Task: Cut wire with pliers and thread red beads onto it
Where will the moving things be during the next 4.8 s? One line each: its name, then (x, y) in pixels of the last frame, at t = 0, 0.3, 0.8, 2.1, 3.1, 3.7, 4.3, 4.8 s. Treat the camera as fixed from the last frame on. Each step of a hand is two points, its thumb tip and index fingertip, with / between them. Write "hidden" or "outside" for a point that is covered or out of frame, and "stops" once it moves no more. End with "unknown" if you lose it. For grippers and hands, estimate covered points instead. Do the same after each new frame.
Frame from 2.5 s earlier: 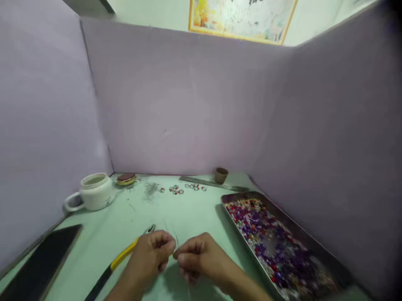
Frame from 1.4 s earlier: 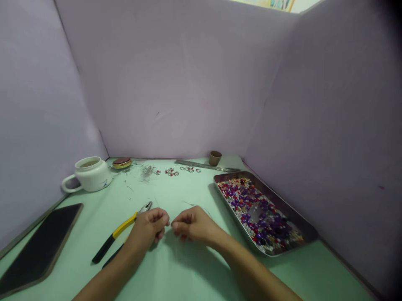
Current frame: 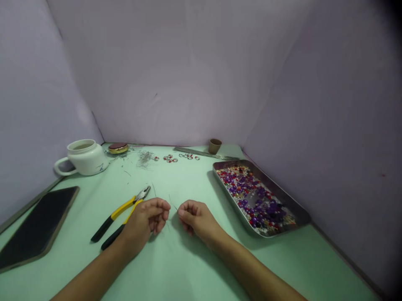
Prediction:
long thin wire: (161, 213) (168, 212) (174, 212) (176, 211) (176, 213) (172, 216) (173, 213) (174, 211)
left hand: (164, 211)/(168, 209) (166, 209)/(170, 210) (177, 208)/(174, 214) (175, 206)/(173, 212) (177, 210)/(175, 215) (171, 214)/(170, 218) (173, 209)/(172, 212) (175, 208)/(173, 212)

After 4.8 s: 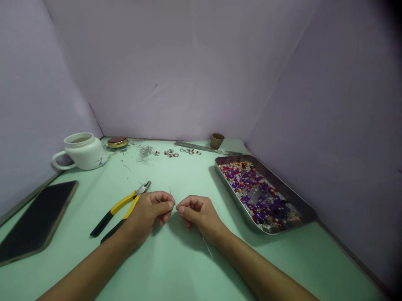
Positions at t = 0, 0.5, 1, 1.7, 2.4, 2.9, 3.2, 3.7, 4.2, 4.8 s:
long thin wire: (175, 207) (174, 205) (177, 209) (175, 209) (178, 210) (171, 219) (171, 219) (171, 221) (169, 216) (169, 215)
short wire piece: (173, 198) (171, 197) (179, 207) (177, 206) (181, 206) (179, 209) (179, 209) (180, 209) (180, 202) (178, 206)
left hand: (175, 203)/(174, 208) (172, 203)/(172, 208) (176, 207)/(176, 212) (178, 201)/(177, 206) (183, 208)/(177, 214) (182, 215)/(173, 219) (182, 219)/(173, 222) (180, 221)/(173, 223) (181, 211)/(173, 216) (178, 210)/(172, 214)
right hand: (177, 208)/(179, 211) (177, 207)/(179, 209) (183, 202)/(185, 205) (176, 208)/(178, 212) (180, 204)/(181, 205) (178, 209)/(181, 209) (180, 211)/(181, 211) (186, 212)/(181, 213) (184, 202)/(179, 201) (181, 215)/(183, 210)

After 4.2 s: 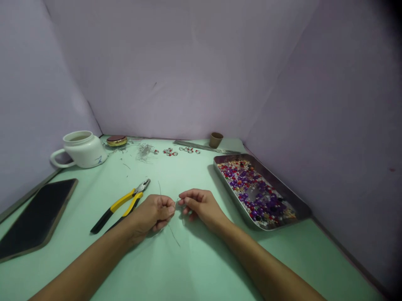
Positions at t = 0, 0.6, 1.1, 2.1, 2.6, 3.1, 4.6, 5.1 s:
long thin wire: (168, 213) (168, 212) (168, 212) (171, 207) (173, 206) (175, 202) (178, 206) (179, 207)
left hand: (180, 208)/(172, 213) (177, 207)/(172, 211) (177, 202)/(171, 208) (174, 195)/(172, 201) (177, 198)/(176, 201) (179, 201)/(179, 208) (179, 208)/(181, 210) (180, 206)/(178, 213)
right hand: (183, 199)/(179, 199) (180, 212)/(182, 207) (186, 202)/(185, 208) (178, 206)/(180, 212) (181, 208)/(183, 210) (188, 200)/(185, 195) (186, 196)/(183, 196) (185, 199)/(182, 198)

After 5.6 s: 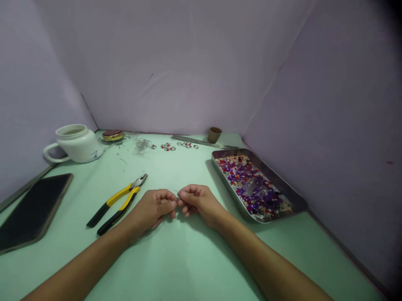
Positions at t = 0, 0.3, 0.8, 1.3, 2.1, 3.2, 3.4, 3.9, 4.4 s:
long thin wire: (176, 201) (174, 202) (174, 200) (167, 192) (169, 194) (174, 202) stops
short wire piece: (178, 196) (177, 197) (176, 198) (213, 168) (199, 178) (204, 177) stops
left hand: (178, 202)/(177, 205) (178, 205)/(175, 206) (174, 199)/(173, 198) (168, 192)/(166, 197) (168, 194)/(166, 200) (176, 200)/(173, 204) (175, 200)/(174, 202) (175, 202)/(171, 204) (177, 204)/(173, 206)
right hand: (178, 193)/(179, 196) (172, 198)/(177, 203) (175, 196)/(177, 201) (216, 169)/(211, 170) (215, 196)/(196, 184) (172, 201)/(178, 202) (172, 200)/(176, 201) (173, 202)/(174, 203) (173, 201)/(176, 206)

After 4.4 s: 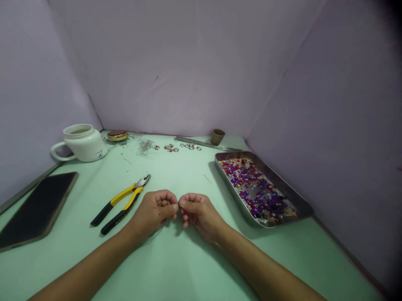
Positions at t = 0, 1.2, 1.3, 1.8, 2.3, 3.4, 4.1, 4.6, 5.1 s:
left hand: (181, 206)/(176, 207) (179, 207)/(178, 210) (178, 208)/(178, 211) (177, 210)/(185, 205) (174, 212)/(184, 207) (173, 204)/(174, 212) (173, 209)/(173, 219) (174, 206)/(175, 215) (173, 207)/(172, 217)
right hand: (178, 202)/(180, 207) (179, 202)/(181, 207) (180, 202)/(182, 207) (183, 208)/(188, 210) (184, 208)/(187, 210) (178, 207)/(178, 206) (176, 209)/(177, 209) (178, 209)/(178, 208) (180, 210)/(175, 213)

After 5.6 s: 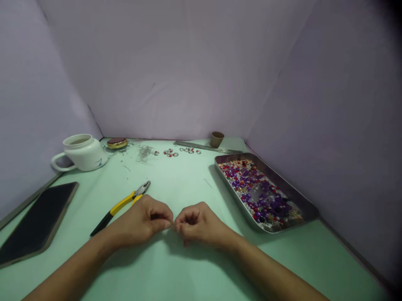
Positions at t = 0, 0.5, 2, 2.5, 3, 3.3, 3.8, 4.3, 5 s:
long thin wire: (173, 225) (179, 202) (170, 210) (170, 211) (170, 211) (162, 201) (174, 212) stops
left hand: (165, 221)/(169, 232) (177, 207)/(177, 216) (170, 202)/(166, 207) (171, 203)/(166, 209) (173, 203)/(169, 210) (164, 196)/(161, 201) (177, 207)/(172, 215) stops
right hand: (179, 230)/(175, 232) (183, 205)/(182, 210) (184, 211)/(177, 208) (183, 213)/(177, 209) (180, 215)/(176, 212) (182, 215)/(176, 215) (180, 213)/(177, 218) (176, 219)/(177, 220) (173, 220)/(179, 221)

